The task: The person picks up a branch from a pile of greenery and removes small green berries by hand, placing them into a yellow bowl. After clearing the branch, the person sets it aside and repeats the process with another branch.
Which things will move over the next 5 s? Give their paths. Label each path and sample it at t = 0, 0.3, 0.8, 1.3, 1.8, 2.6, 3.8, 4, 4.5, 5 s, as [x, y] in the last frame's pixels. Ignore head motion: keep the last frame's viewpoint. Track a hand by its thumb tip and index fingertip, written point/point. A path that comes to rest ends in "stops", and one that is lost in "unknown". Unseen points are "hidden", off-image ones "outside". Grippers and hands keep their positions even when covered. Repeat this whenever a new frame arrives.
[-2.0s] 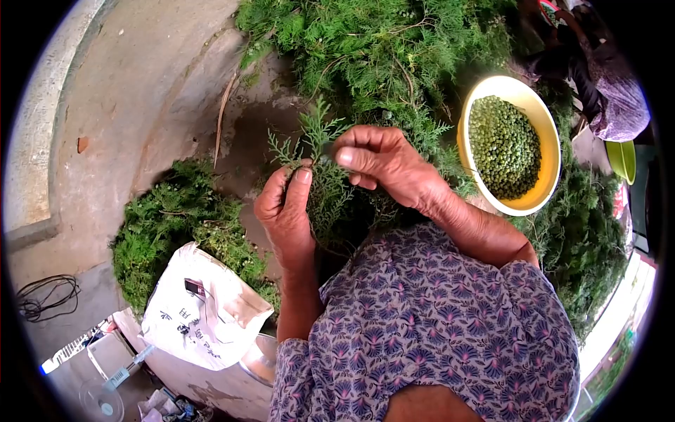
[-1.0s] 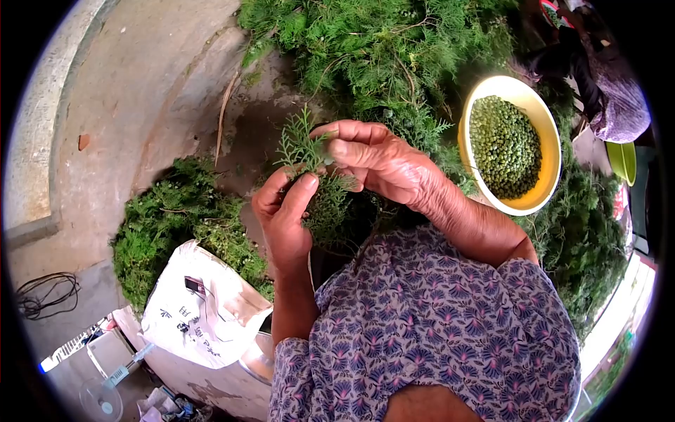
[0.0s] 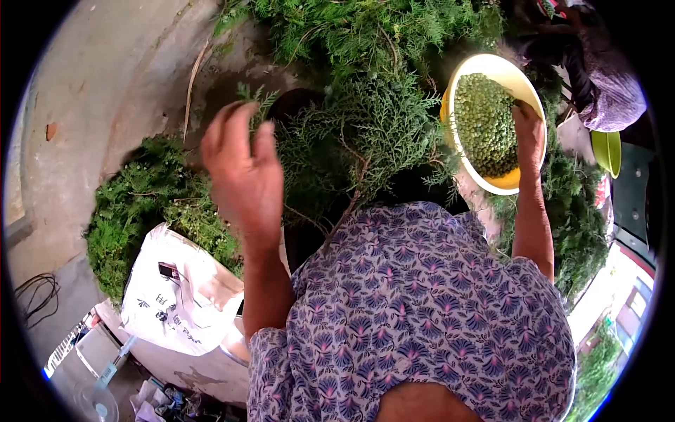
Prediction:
green cypress branch with berries: [359, 153] [367, 139] [364, 140] [352, 143] [361, 137] [368, 142] [374, 147] [374, 150] [364, 153] [360, 158]
left hand: [262, 126]/[249, 105] [355, 119]/[320, 139] [341, 114]/[339, 101] [322, 119]/[322, 112] [319, 128]/[316, 120] [348, 135]/[344, 125] [345, 142]/[342, 133] [344, 145]/[341, 135] [336, 153]/[324, 132] [347, 145]/[347, 142]
right hand: [515, 110]/[518, 97] [434, 84]/[429, 72] [402, 94]/[395, 81] [361, 117]/[356, 88] [392, 68]/[391, 54] [377, 102]/[378, 88] [377, 105]/[361, 89] [359, 129]/[339, 110] [365, 113]/[349, 105] [348, 118]/[344, 117]

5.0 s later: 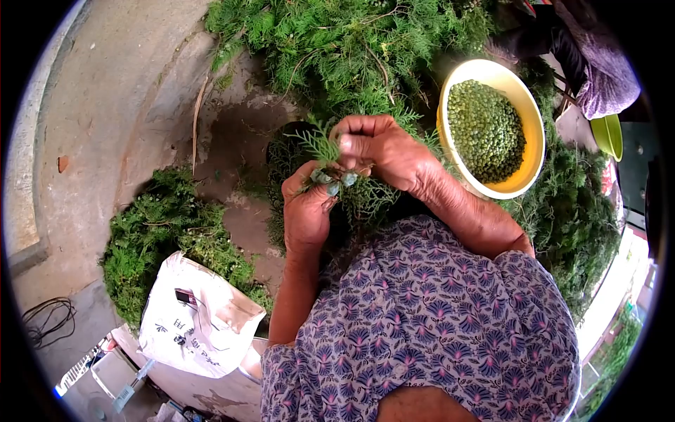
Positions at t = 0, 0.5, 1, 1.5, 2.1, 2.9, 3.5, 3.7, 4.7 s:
green cypress branch with berries: [346, 185] [342, 183] [342, 185] [342, 185] [344, 185] [343, 189] [344, 189] [342, 195] [346, 167]
left hand: [335, 173]/[336, 171] [321, 165]/[321, 159] [330, 176]/[326, 165] [323, 168]/[318, 162] [326, 165]/[319, 161] [332, 168]/[330, 160] [336, 160]/[331, 153] [339, 164]/[337, 151] [296, 158]/[275, 152]
right hand: [334, 148]/[331, 148] [343, 150]/[331, 142] [337, 151]/[332, 145] [343, 155]/[336, 147] [353, 148]/[345, 142] [332, 165]/[331, 145] [355, 145]/[343, 143] [332, 181]/[319, 164] [515, 120]/[514, 115]

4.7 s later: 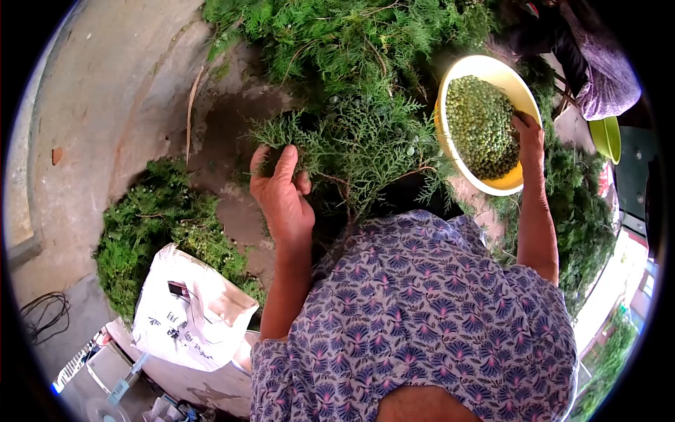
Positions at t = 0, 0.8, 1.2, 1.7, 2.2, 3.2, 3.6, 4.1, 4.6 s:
green cypress branch with berries: [343, 158] [380, 130] [384, 142] [400, 150] [411, 157] [400, 164] stops
left hand: [291, 147]/[270, 141] [400, 159]/[403, 148] [428, 175]/[416, 173] [409, 171]/[407, 155] [417, 166]/[415, 156] [401, 163]/[398, 158] [396, 161]/[398, 154] [393, 157]/[396, 149] [396, 161]/[398, 155]
right hand: [516, 116]/[515, 111] [462, 109]/[459, 99] [465, 118]/[459, 109] [459, 125]/[451, 116] [433, 152]/[425, 141] [413, 147]/[414, 136] [435, 129]/[425, 118] [432, 122]/[415, 127] [411, 158]/[403, 145]

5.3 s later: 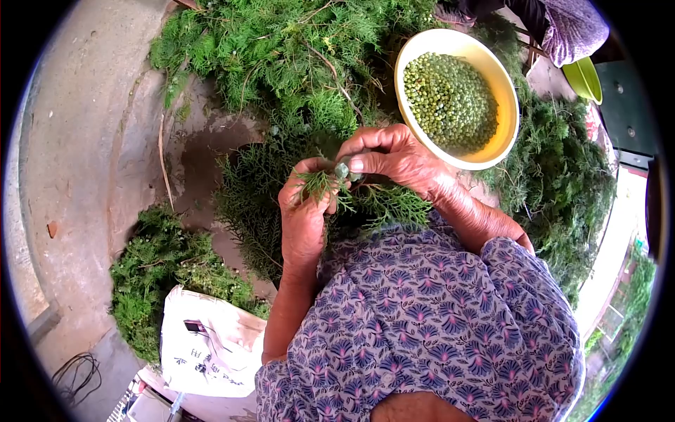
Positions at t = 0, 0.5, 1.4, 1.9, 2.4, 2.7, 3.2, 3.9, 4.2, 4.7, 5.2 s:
green cypress branch with berries: [340, 185] [337, 183] [339, 190] [336, 188] [334, 189] [331, 194] [337, 181] [345, 190] [335, 212] [272, 200] [272, 190]
left hand: [335, 179]/[334, 168] [326, 176]/[324, 163] [333, 182]/[329, 167] [330, 179]/[327, 167] [334, 176]/[330, 166] [337, 181]/[336, 171] [333, 185]/[335, 176] [355, 193]/[349, 175] [340, 192]/[334, 181] [278, 197]/[268, 176] [295, 206]/[275, 184]
right hand: [348, 168]/[341, 164] [346, 145]/[338, 143] [337, 157]/[332, 158] [342, 150]/[336, 144] [351, 147]/[343, 135] [334, 180]/[329, 161] [468, 87]/[471, 68] [394, 181]/[391, 168] [322, 194]/[324, 187] [306, 168]/[288, 155] [305, 179]/[280, 167]

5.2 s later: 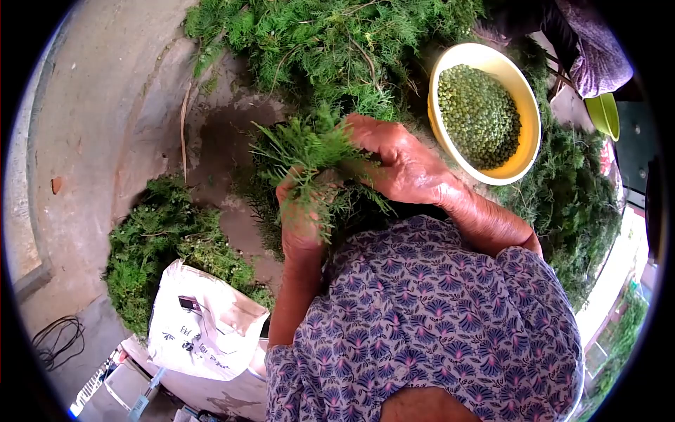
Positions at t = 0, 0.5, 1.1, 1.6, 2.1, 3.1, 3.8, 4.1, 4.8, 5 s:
green cypress branch with berries: [314, 169] [309, 175] [308, 173] [314, 158] [322, 144] [317, 168] [314, 175] stops
left hand: [333, 190]/[315, 165] [308, 174]/[309, 155] [299, 173]/[308, 169] [296, 188]/[282, 172] [338, 166]/[339, 158] [317, 184]/[308, 166] [324, 185]/[316, 169] [325, 186]/[316, 169] [306, 179]/[302, 173] [314, 181]/[310, 172]
right hand: [354, 163]/[331, 146] [341, 151]/[329, 142] [339, 139]/[327, 140] [491, 103]/[493, 86] [386, 167]/[381, 148] [337, 167]/[329, 154] [352, 154]/[339, 147] [330, 176]/[313, 135] [346, 160]/[338, 143] [331, 161]/[326, 157]

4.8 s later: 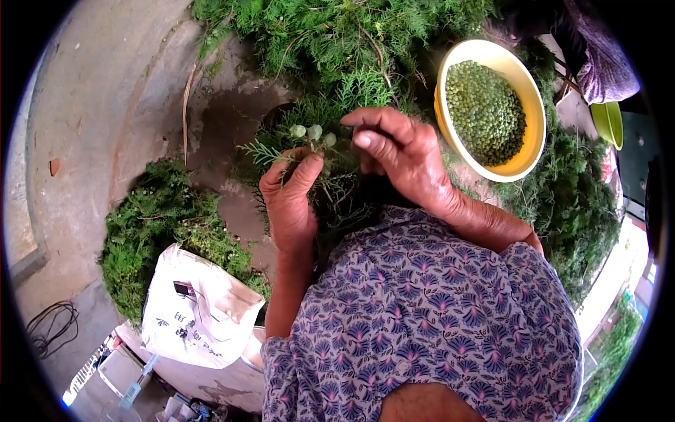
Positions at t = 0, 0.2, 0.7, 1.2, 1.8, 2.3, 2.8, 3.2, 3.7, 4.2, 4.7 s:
green cypress branch with berries: [316, 153] [320, 152] [322, 159] [324, 162] [322, 164] [326, 164] [324, 164] [323, 164] [323, 158] [327, 159] [324, 154]
left hand: [314, 158]/[310, 152] [322, 162]/[318, 152] [321, 162]/[322, 149] [315, 163]/[320, 150] [311, 165]/[319, 152] [327, 169]/[335, 159] [317, 164]/[329, 158] [324, 163]/[331, 159] [329, 164]/[336, 161] [338, 165]/[347, 161] [335, 159]/[338, 151]
right hand: [357, 141]/[349, 123] [341, 140]/[335, 137] [338, 143]/[324, 136] [335, 145]/[326, 146] [343, 142]/[334, 144] [335, 136]/[324, 152] [344, 145]/[330, 146] [343, 145]/[331, 150] [352, 128]/[334, 140] [347, 127]/[340, 150] [342, 148]/[334, 144]

